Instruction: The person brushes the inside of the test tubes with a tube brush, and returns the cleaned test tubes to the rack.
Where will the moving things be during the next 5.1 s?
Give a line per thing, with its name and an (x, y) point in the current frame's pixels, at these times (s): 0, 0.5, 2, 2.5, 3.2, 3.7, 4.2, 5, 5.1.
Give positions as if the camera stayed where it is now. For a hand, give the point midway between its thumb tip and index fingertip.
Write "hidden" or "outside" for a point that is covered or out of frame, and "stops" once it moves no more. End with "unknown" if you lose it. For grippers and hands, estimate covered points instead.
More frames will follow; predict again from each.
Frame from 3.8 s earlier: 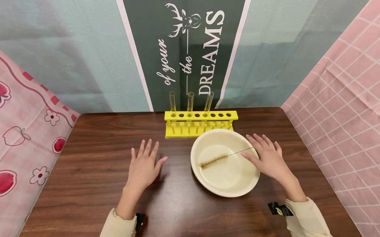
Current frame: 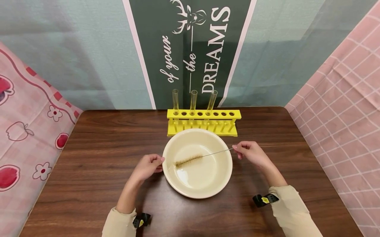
left hand: (167, 163) (167, 162) (166, 129) (168, 119) (173, 109) (178, 108) stops

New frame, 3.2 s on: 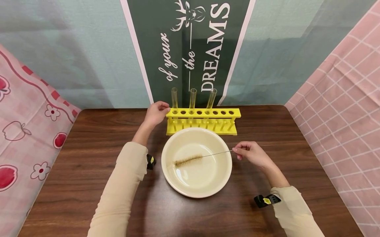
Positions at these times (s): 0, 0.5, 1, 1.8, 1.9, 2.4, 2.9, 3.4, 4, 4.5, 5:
clear glass test tube: (175, 107) (175, 107) (174, 107) (174, 109) (173, 108) (174, 109) (174, 109) (174, 109) (172, 107) (173, 102) (169, 97)

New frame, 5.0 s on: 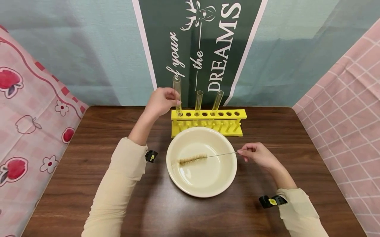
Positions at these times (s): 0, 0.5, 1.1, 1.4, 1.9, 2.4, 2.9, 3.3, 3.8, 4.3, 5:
wire test tube brush: (209, 157) (209, 157) (209, 156) (209, 156) (209, 156) (211, 156) (215, 156) (221, 152) (224, 143) stops
clear glass test tube: (178, 96) (169, 103) (160, 118) (157, 131) (158, 145) (158, 147) (157, 148) (157, 151) (158, 150) (159, 151) (161, 152)
left hand: (183, 101) (173, 108) (162, 124) (159, 133) (162, 146) (162, 150) (162, 152) (160, 153) (162, 153) (164, 154) (166, 155)
right hand: (245, 155) (245, 155) (244, 154) (244, 154) (244, 154) (246, 154) (251, 153) (259, 149) (264, 143) stops

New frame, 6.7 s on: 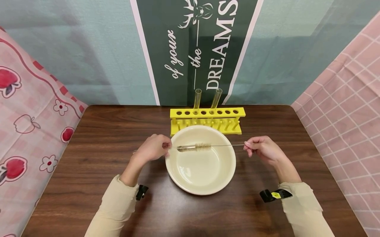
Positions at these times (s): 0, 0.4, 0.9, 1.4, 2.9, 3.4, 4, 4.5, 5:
wire test tube brush: (213, 145) (211, 145) (207, 145) (200, 147) (192, 150) (192, 151) stops
clear glass test tube: (167, 149) (170, 148) (174, 147) (179, 148) (187, 150) (187, 151) stops
left hand: (171, 153) (175, 151) (180, 152) (187, 153) (194, 155) (194, 155) (192, 157) stops
right hand: (249, 147) (248, 147) (244, 148) (237, 149) (228, 152) (228, 153) (228, 154) stops

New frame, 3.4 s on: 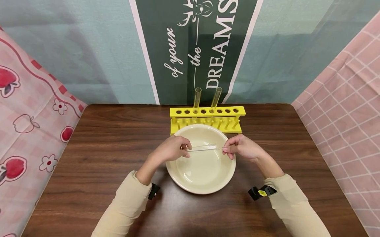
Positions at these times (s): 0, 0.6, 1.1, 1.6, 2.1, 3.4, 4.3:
clear glass test tube: (187, 150) (187, 151) (187, 151) (186, 152) (183, 153) (173, 152) (171, 149)
left hand: (194, 155) (192, 157) (192, 156) (191, 157) (188, 157) (177, 155) (173, 151)
right hand: (228, 152) (229, 153) (229, 152) (231, 153) (234, 152) stops

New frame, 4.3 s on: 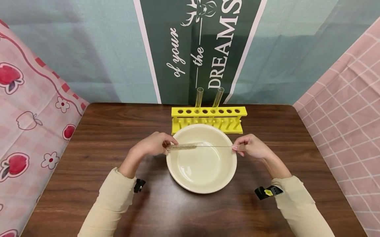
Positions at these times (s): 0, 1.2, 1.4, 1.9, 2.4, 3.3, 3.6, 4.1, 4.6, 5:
wire test tube brush: (200, 146) (204, 147) (205, 147) (211, 146) (220, 147) (218, 147) (215, 144) (208, 142) (203, 143) (196, 143)
clear glass test tube: (173, 148) (173, 149) (172, 149) (167, 148) (159, 150) (161, 148) (164, 146) (168, 145) (171, 145) (172, 145)
left hand: (174, 151) (173, 152) (172, 152) (165, 152) (158, 153) (158, 152) (162, 149) (166, 148) (170, 148) (171, 148)
right hand: (237, 151) (243, 152) (244, 151) (250, 150) (261, 151) (259, 153) (254, 150) (246, 148) (241, 147) (233, 146)

